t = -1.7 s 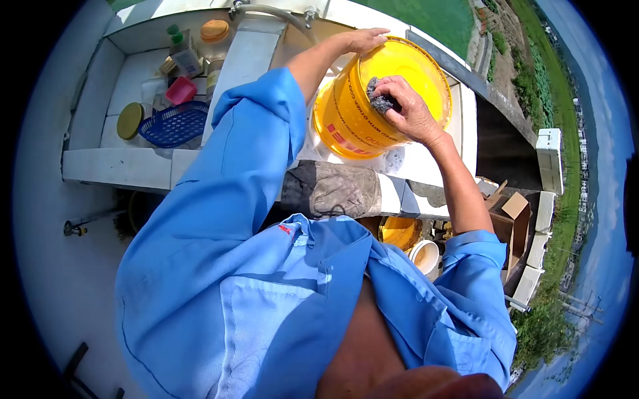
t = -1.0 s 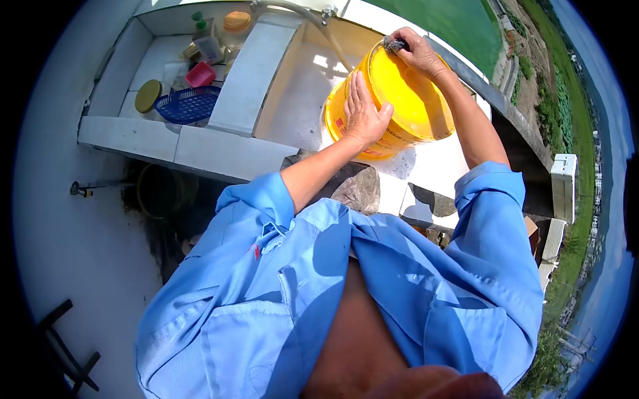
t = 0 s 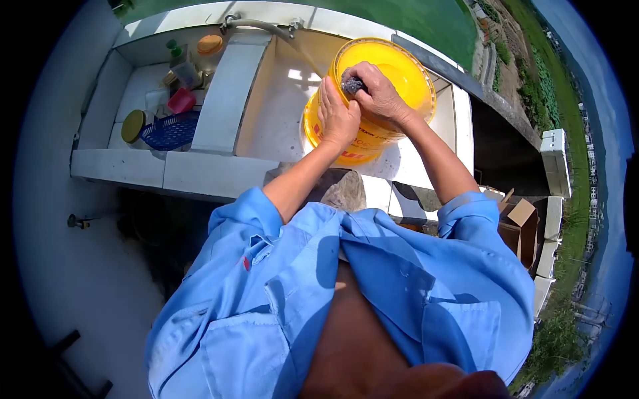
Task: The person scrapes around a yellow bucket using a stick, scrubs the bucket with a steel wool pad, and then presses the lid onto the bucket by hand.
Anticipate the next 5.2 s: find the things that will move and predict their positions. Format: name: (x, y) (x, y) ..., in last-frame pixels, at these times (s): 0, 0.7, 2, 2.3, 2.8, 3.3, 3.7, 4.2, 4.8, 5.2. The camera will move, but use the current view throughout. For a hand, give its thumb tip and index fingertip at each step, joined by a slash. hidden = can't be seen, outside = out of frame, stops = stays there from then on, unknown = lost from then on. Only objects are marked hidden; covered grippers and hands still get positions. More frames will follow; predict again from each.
yellow bucket: (373, 98) (374, 99) (369, 100) (370, 100) (382, 99) (380, 104) (379, 103) (364, 100) (379, 101) (353, 100)
steel wool pad: (351, 85) (353, 84) (400, 74) (386, 53) (430, 145) (409, 162) (409, 162) (409, 162) (409, 162) hidden
thin stick: hidden hidden hidden hidden (469, 196) (454, 194) (444, 158) hidden hidden hidden
left hand: (355, 99)/(326, 75) (354, 96)/(329, 73) (353, 95)/(329, 72) (353, 96)/(329, 72) (351, 97)/(334, 71) (353, 95)/(332, 74) (351, 96)/(328, 74) (350, 88)/(329, 67) (370, 94)/(348, 53) (412, 73)/(398, 40)
right hand: (350, 77)/(346, 68) (363, 80)/(360, 71) (399, 71)/(398, 70) (390, 56)/(391, 51) (419, 143)/(422, 140) (468, 193)/(472, 188) (443, 148)/(443, 152) (408, 144)/(405, 147) (429, 97)/(423, 95) (408, 106)/(404, 106)

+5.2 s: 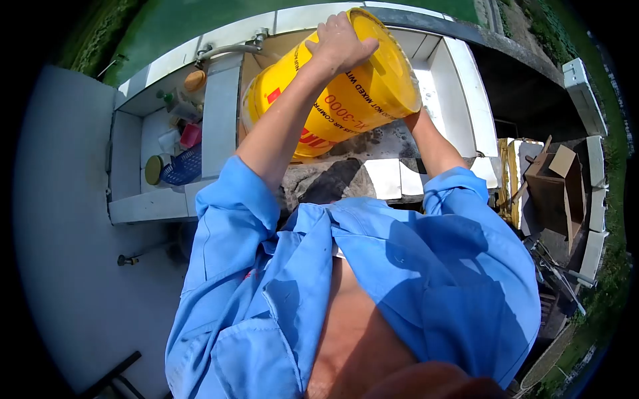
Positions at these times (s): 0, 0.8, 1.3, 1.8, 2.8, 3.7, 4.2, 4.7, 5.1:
yellow bucket: (334, 88) (338, 92) (322, 95) (311, 100) (305, 103) (305, 99) (303, 99) (301, 102) (297, 104)
thin stick: hidden (430, 78) (351, 30) (347, 29) (335, 33) (356, 33) (350, 32) (336, 28) (339, 25)
left hand: (373, 42)/(347, 13) (362, 58)/(356, 31) (303, 50)/(305, 33) (309, 53)/(307, 35) (306, 57)/(303, 39) stops
right hand: (401, 75)/(397, 76) (440, 74)/(438, 76) (371, 25)/(370, 24) (365, 24)/(372, 30) (358, 27)/(361, 35) (375, 28)/(376, 36) (369, 26)/(371, 33) (361, 20)/(366, 23) (359, 16)/(366, 21)

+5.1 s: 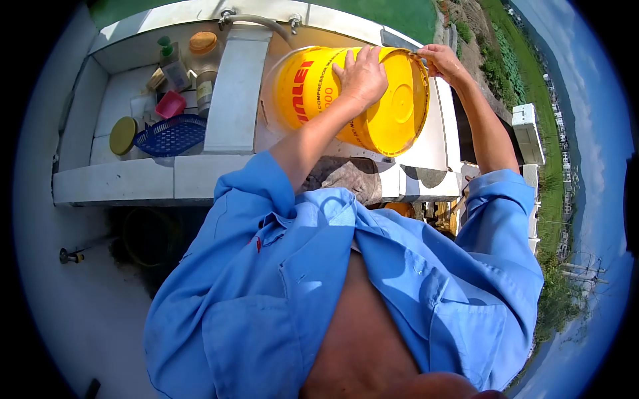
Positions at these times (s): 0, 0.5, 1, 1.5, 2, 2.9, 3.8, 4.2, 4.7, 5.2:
yellow bucket: (350, 99) (351, 100) (350, 100) (349, 100) (349, 99) (358, 100) (366, 98) stops
thin stick: (415, 54) (418, 56) (429, 68) (416, 59) (420, 61) (433, 74) (427, 69) (428, 77) (428, 73) (419, 71)
left hand: (384, 64)/(377, 46) (385, 65)/(379, 47) (383, 66)/(377, 48) (384, 68)/(379, 50) (382, 66)/(377, 48) (377, 66)/(374, 48) (374, 66)/(372, 48) (375, 66)/(372, 49) (376, 68)/(374, 50) (370, 64)/(367, 47)
right hand: (417, 50)/(418, 54) (420, 55)/(418, 58) (436, 65)/(436, 68) (424, 53)/(424, 54) (421, 55)/(420, 60) (441, 70)/(436, 75) (431, 67)/(428, 71) (432, 75)/(433, 78) (431, 72)/(432, 75) (423, 63)/(421, 66)

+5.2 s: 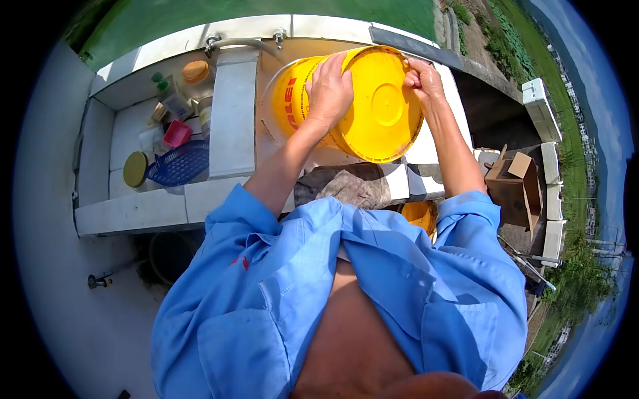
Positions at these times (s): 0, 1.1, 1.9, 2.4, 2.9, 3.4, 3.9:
thin stick: (406, 64) (403, 57) (398, 50) (400, 53) (401, 49) (392, 47) (389, 48)
right hand: (410, 55)/(408, 58) (407, 52)/(405, 56) (400, 44)/(401, 49) (400, 50)/(403, 55) (403, 45)/(408, 48) (393, 42)/(395, 45) (391, 44)/(396, 48)

